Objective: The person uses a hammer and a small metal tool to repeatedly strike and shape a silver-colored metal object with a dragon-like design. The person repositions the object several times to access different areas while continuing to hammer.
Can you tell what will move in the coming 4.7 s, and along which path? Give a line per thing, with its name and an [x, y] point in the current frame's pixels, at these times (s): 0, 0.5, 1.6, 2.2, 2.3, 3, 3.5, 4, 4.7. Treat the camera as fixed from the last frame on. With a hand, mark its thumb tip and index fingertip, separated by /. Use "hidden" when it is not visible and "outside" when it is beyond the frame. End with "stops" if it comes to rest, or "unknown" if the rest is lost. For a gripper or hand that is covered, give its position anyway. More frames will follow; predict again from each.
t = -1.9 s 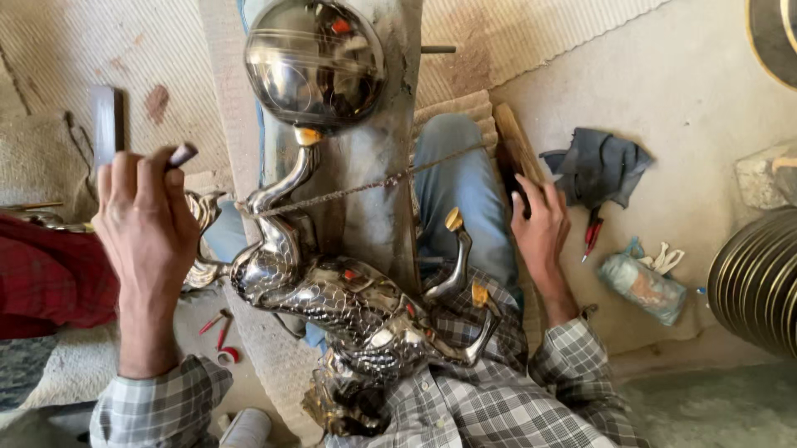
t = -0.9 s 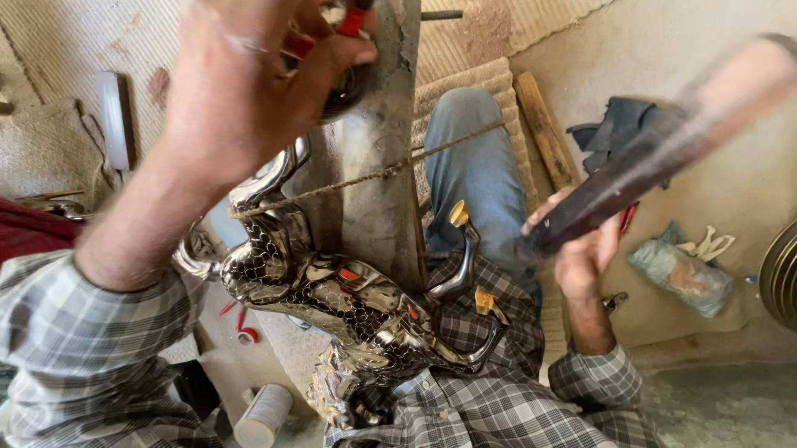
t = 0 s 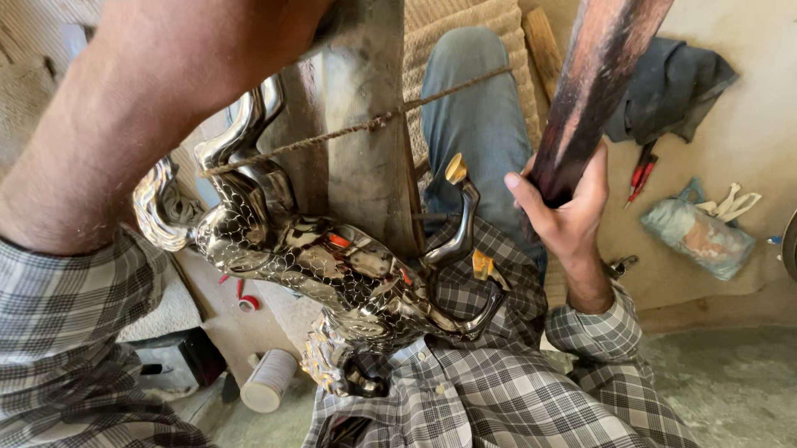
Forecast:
dark wooden mallet stick: [595, 81] [582, 82] [501, 37] [517, 49] [515, 47] [554, 74] [602, 76] [503, 36] [432, 117]
small metal chisel with red band: outside [370, 11] [310, 27] [341, 37] [370, 33] [408, 60] [412, 42] [343, 38] hidden
right hand: [515, 177]/[560, 135] [507, 171]/[571, 119] [624, 98]/[687, 60] [611, 97]/[688, 52] [573, 114]/[655, 58] [511, 144]/[620, 100] [535, 129]/[619, 86] [586, 85]/[613, 39] [592, 102]/[523, 90]

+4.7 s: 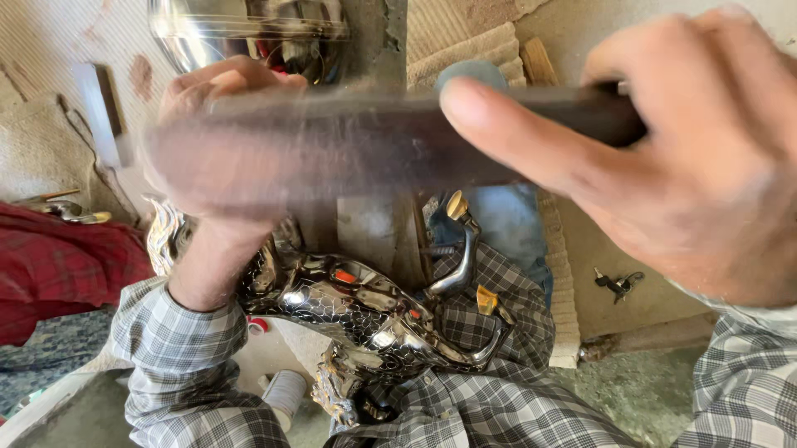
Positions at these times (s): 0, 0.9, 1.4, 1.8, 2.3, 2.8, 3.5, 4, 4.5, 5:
dark wooden mallet stick: [392, 139] [402, 66] [537, 65] [585, 90] [548, 133] [581, 142] [545, 108] [537, 60] [438, 11] [361, 11]
small metal chisel with red band: hidden hidden [340, 72] [380, 98] [389, 121] [376, 43] [388, 106] [383, 53] [260, 31] [211, 68]
left hand: [271, 89]/[250, 76] [276, 78]/[271, 63] [317, 71]/[328, 51] [335, 93]/[411, 82] [336, 95]/[428, 101] [364, 62]/[421, 10] [368, 108]/[427, 94] [331, 62]/[394, 24] [234, 39]/outside [234, 65]/[186, 40]
right hand: [554, 109]/[466, 111] [580, 83]/[570, 46] [525, 112]/[549, 61] [486, 147]/[551, 97] [460, 130]/[543, 101] [476, 139]/[563, 114] [475, 157]/[560, 122] [501, 132]/[578, 62] [557, 24]/outside [583, 34]/outside

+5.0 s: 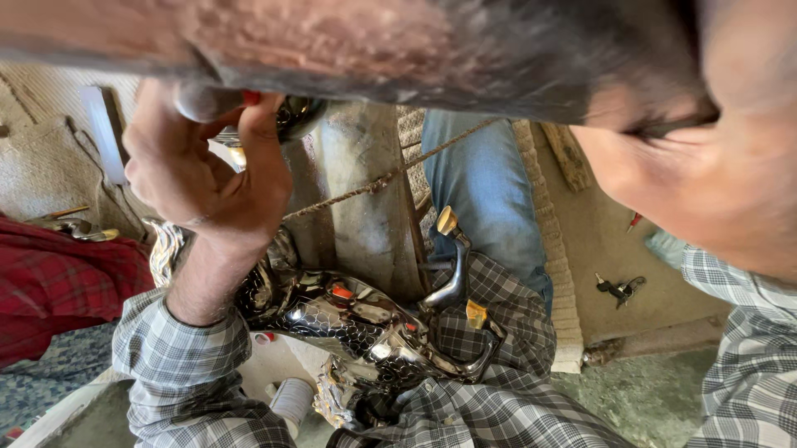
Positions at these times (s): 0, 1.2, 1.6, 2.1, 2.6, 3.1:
dark wooden mallet stick: [374, 52] [340, 77] [360, 43] [468, 42] [518, 71] [565, 83]
small metal chisel with red band: [230, 100] hidden hidden [302, 72] [363, 61] [384, 87]
left hand: [252, 96]/[208, 76] [233, 78]/[154, 74] [271, 80]/[225, 80] [290, 79]/[284, 41] [328, 69]/[370, 16] [364, 116]/[420, 53]
right hand: [586, 75]/[566, 41] [580, 82]/[534, 20] [583, 79]/outside [602, 68]/outside [529, 129]/[568, 51] [504, 164]/[585, 94]

